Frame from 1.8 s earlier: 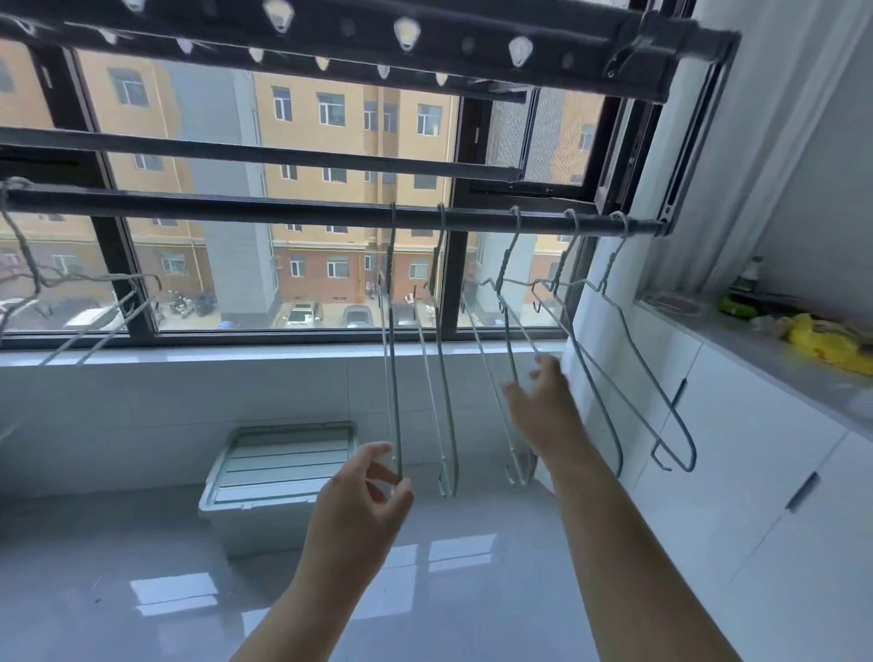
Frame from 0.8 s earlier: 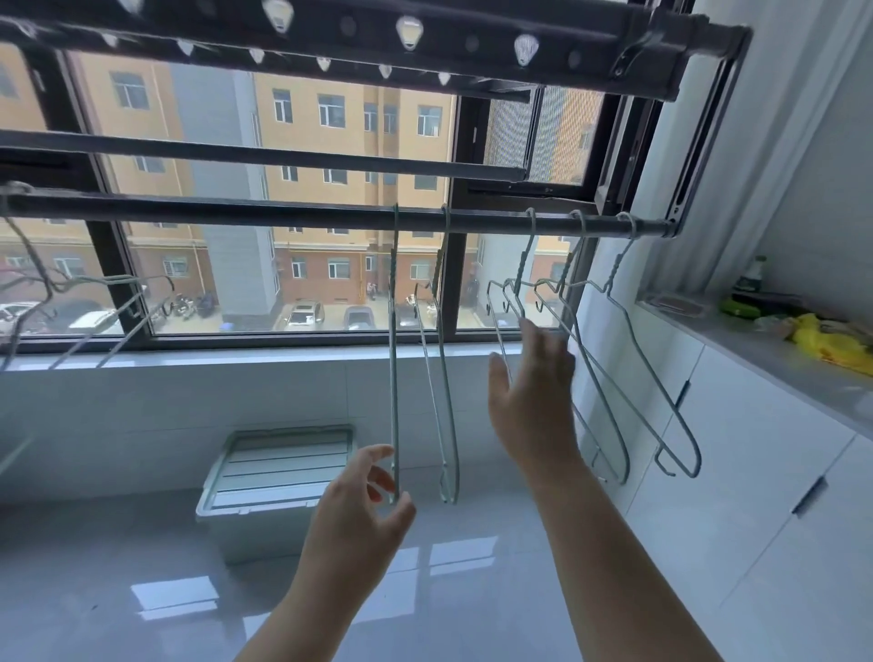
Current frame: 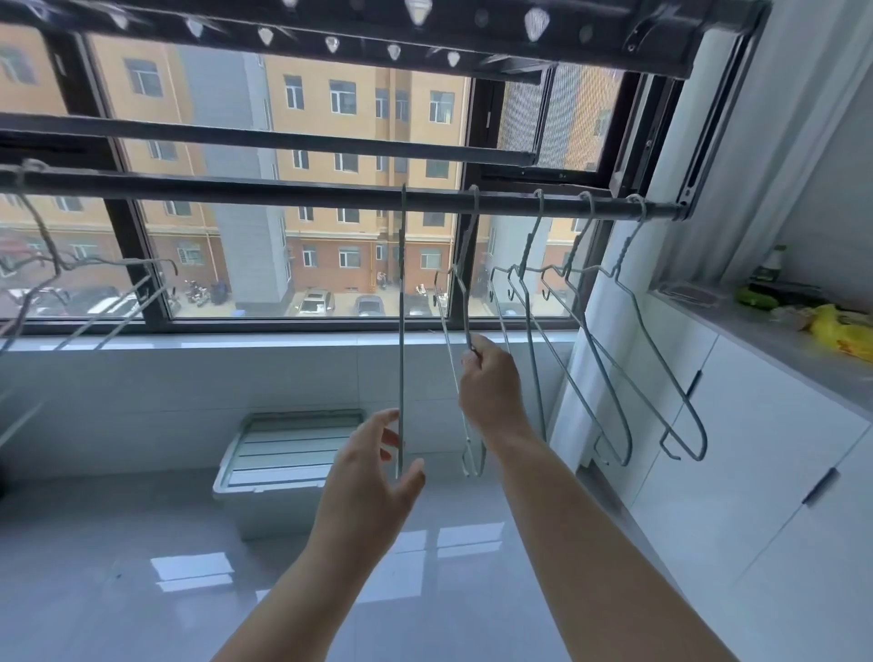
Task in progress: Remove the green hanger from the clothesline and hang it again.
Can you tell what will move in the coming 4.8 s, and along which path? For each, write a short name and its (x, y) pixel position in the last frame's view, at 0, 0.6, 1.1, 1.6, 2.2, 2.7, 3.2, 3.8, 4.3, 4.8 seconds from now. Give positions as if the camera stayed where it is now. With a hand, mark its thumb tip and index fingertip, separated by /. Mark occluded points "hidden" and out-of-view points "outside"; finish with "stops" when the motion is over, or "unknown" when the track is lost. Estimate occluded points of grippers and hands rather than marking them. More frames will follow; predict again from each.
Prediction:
green hanger: (462, 328) (481, 337) stops
green hanger: (582, 341) (582, 341) (584, 320) (594, 321) (599, 339) stops
green hanger: hidden hidden hidden hidden hidden (39, 330) (93, 321) (293, 318) (316, 325) (322, 334)
left hand: (422, 457)/(404, 408) (417, 445)/(393, 397) (434, 431)/(408, 387) (447, 424)/(417, 383) (288, 420)/(254, 390) outside outside/(18, 491) (172, 507)/(186, 483) outside outside
right hand: (473, 352)/(467, 366) (493, 332)/(507, 309) (592, 355)/(587, 328) (613, 346)/(603, 325) (352, 367)/(352, 321) outside (64, 398)/(26, 386) (291, 374)/(271, 364) (307, 390)/(298, 381) outside

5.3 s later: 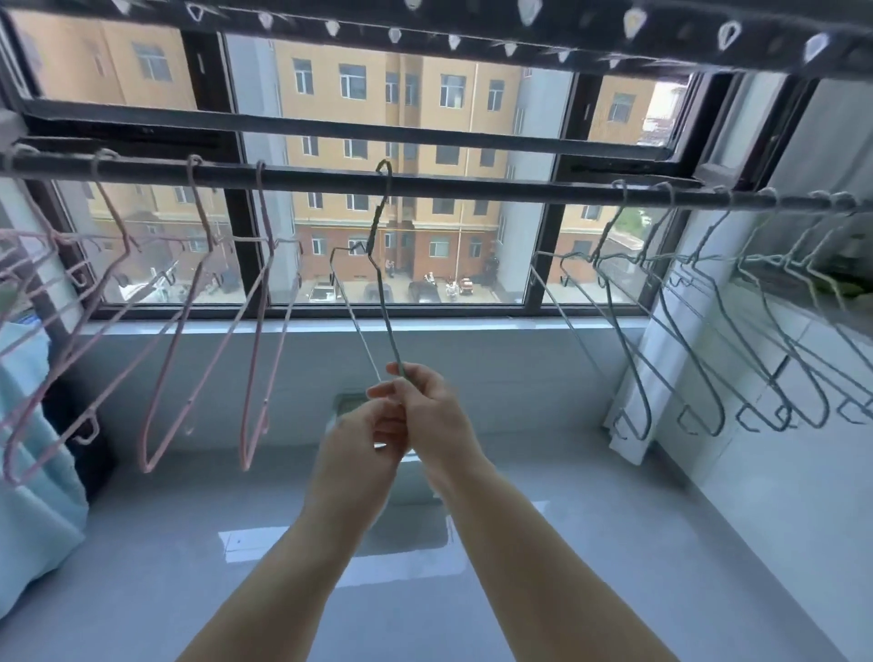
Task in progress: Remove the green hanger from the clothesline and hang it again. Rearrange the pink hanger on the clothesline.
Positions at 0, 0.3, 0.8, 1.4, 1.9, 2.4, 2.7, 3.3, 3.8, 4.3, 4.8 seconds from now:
green hanger: (371, 307) (497, 298) (559, 307) (552, 315) stops
pink hanger: (267, 321) (267, 321) (267, 321) (267, 321) (263, 316) (354, 274) (466, 289) (516, 313) (501, 319) (494, 323) (501, 315)
pink hanger: (198, 321) (198, 321) (198, 321) (198, 321) (198, 321) (198, 321) (198, 321) (198, 321) (198, 321) (178, 315) (222, 313)
left hand: (403, 442)/(428, 422) (527, 424)/(566, 406) (594, 428)/(626, 411) (540, 434)/(545, 403) (253, 443)/(238, 411) (357, 419)/(375, 413) (481, 417)/(505, 415) (544, 433)/(570, 426) (526, 446)/(537, 429) (187, 426)/(158, 371) (175, 463)/(187, 442)
right hand: (395, 382)/(381, 374) (526, 361)/(507, 356) (593, 366)/(575, 359) (574, 380)/(574, 360) (254, 418)/(262, 390) (343, 371)/(332, 358) (469, 360)/(457, 354) (531, 380)/(517, 369) (503, 389)/(495, 374) (428, 420)/(476, 381) (162, 434)/(196, 383)

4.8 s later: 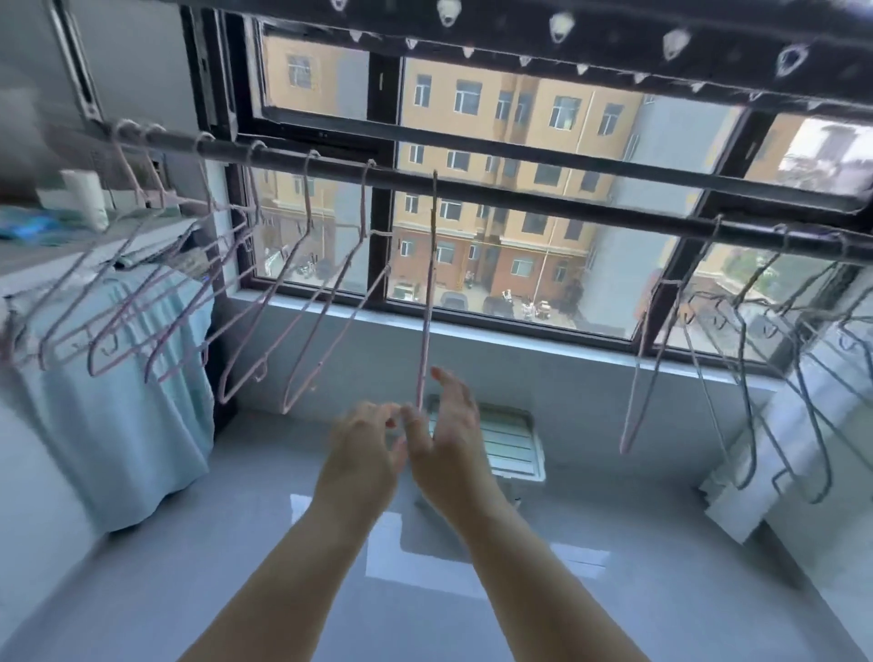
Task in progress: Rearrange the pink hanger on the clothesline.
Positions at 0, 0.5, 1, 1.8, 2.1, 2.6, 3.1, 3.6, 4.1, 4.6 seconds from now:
pink hanger: (428, 307) (445, 296) (629, 335) (621, 331) (606, 326) (616, 340) stops
pink hanger: (341, 293) (341, 293) (341, 293) (341, 293) (341, 293) (347, 282) (354, 283) (519, 302) (560, 309) (540, 335)
left hand: (401, 429)/(406, 413) (451, 432)/(477, 423) (588, 488)/(618, 474) (557, 458)/(586, 450) (531, 446)/(557, 437) (361, 358)/(330, 305) (318, 396)/(336, 399) (485, 422)/(496, 425) (568, 440)/(583, 442) (545, 475)/(562, 446)
right hand: (408, 403)/(428, 365) (459, 383)/(444, 370) (643, 409)/(619, 392) (631, 411)/(615, 391) (616, 412)/(603, 390) (502, 394)/(517, 363) (311, 366)/(306, 350) (485, 369)/(472, 355) (557, 379)/(542, 367) (538, 410)/(547, 384)

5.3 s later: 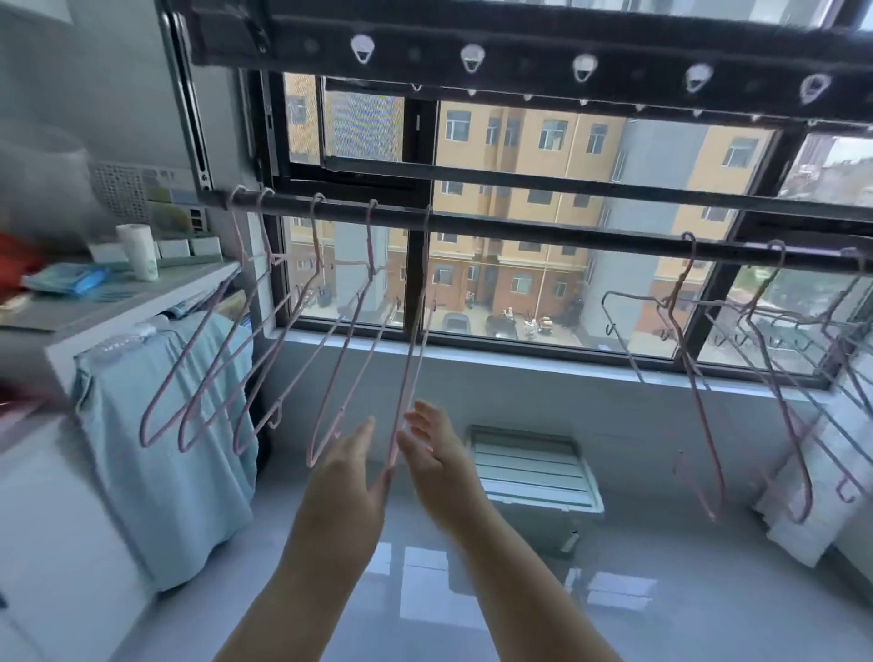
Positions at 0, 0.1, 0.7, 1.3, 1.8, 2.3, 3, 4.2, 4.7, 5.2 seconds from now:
pink hanger: (415, 341) (416, 342) (546, 316) (618, 363) (600, 365) (589, 368) stops
pink hanger: (355, 334) (355, 334) (355, 334) (355, 334) (355, 334) (340, 333) (423, 316) (512, 345) (500, 353) (570, 361)
left hand: (390, 458)/(372, 409) (387, 462)/(386, 428) (513, 462)/(526, 451) (619, 493)/(631, 485) (543, 497)/(546, 459) (310, 445)/(277, 399) (393, 451)/(400, 438) (497, 490)/(509, 480) (490, 490)/(502, 480) (345, 443)/(330, 401)
right hand: (396, 432)/(406, 402) (389, 430)/(398, 400) (503, 424)/(491, 405) (600, 443)/(589, 425) (594, 450)/(611, 426) (366, 457)/(363, 421) (378, 423)/(372, 396) (487, 449)/(477, 420) (477, 452)/(467, 421) (424, 423)/(452, 381)

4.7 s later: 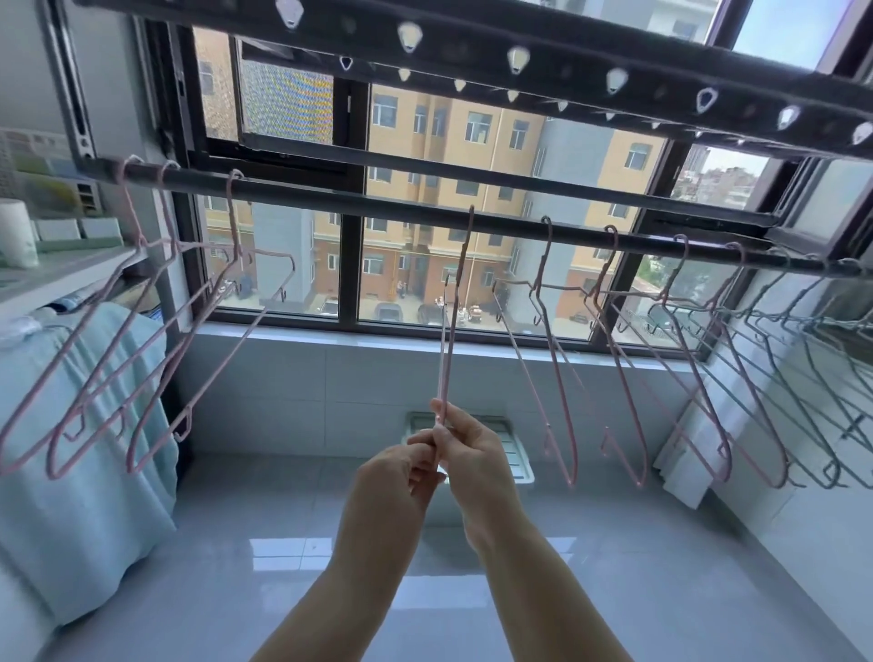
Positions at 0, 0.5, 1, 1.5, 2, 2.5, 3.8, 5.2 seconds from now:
pink hanger: (452, 334) (400, 329) stops
pink hanger: (211, 321) (211, 321) (227, 297) (295, 280) (318, 306) (215, 308) stops
pink hanger: (136, 321) (136, 321) (136, 321) (136, 321) (136, 321) (155, 292) (261, 301) (226, 317)
left hand: (446, 464)/(457, 453) (299, 430)/(281, 389) (185, 428)/(198, 431) (279, 456)/(303, 453) (266, 435)/(267, 410) (124, 405)/(115, 366) (231, 427)/(238, 378) (199, 440)/(181, 385)
right hand: (433, 430)/(422, 401) (383, 404)/(408, 362) (183, 405)/(198, 381) (297, 387)/(281, 369) (343, 392)/(332, 374) (266, 401)/(305, 341) (229, 373)/(224, 345) (266, 362)/(292, 320)

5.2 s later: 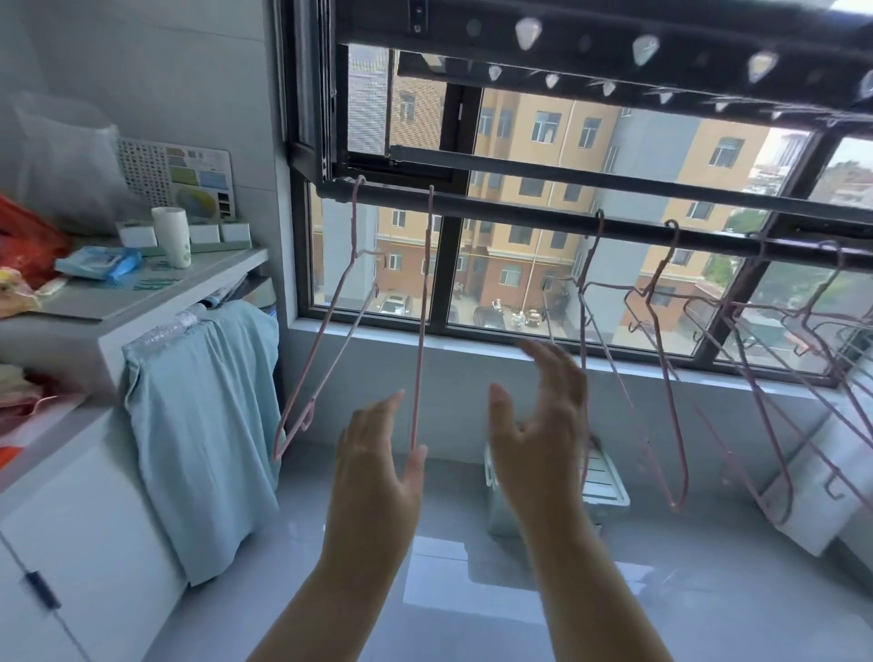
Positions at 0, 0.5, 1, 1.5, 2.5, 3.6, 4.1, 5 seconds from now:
pink hanger: (743, 375) (743, 375) (743, 375) (743, 375) (743, 375) (743, 375) (743, 375) (666, 345)
pink hanger: (648, 362) (648, 362) (648, 362) (648, 362) (641, 335) (605, 337) (647, 350) (647, 350)
pink hanger: (576, 334) (565, 330) (494, 326) (493, 326) (507, 341) stops
left hand: (421, 450)/(405, 395) (517, 443)/(503, 374) (488, 449)/(482, 391) (492, 462)/(471, 390) (617, 399)/(604, 382) (600, 413)/(581, 385) (718, 420)/(703, 364) (679, 415)/(669, 388)
right hand: (498, 380)/(519, 338) (541, 397)/(528, 374) (492, 392)/(487, 368) (494, 399)/(483, 383) (604, 408)/(590, 394) (571, 432)/(551, 411) (784, 457)/(808, 428) (671, 436)/(663, 428)

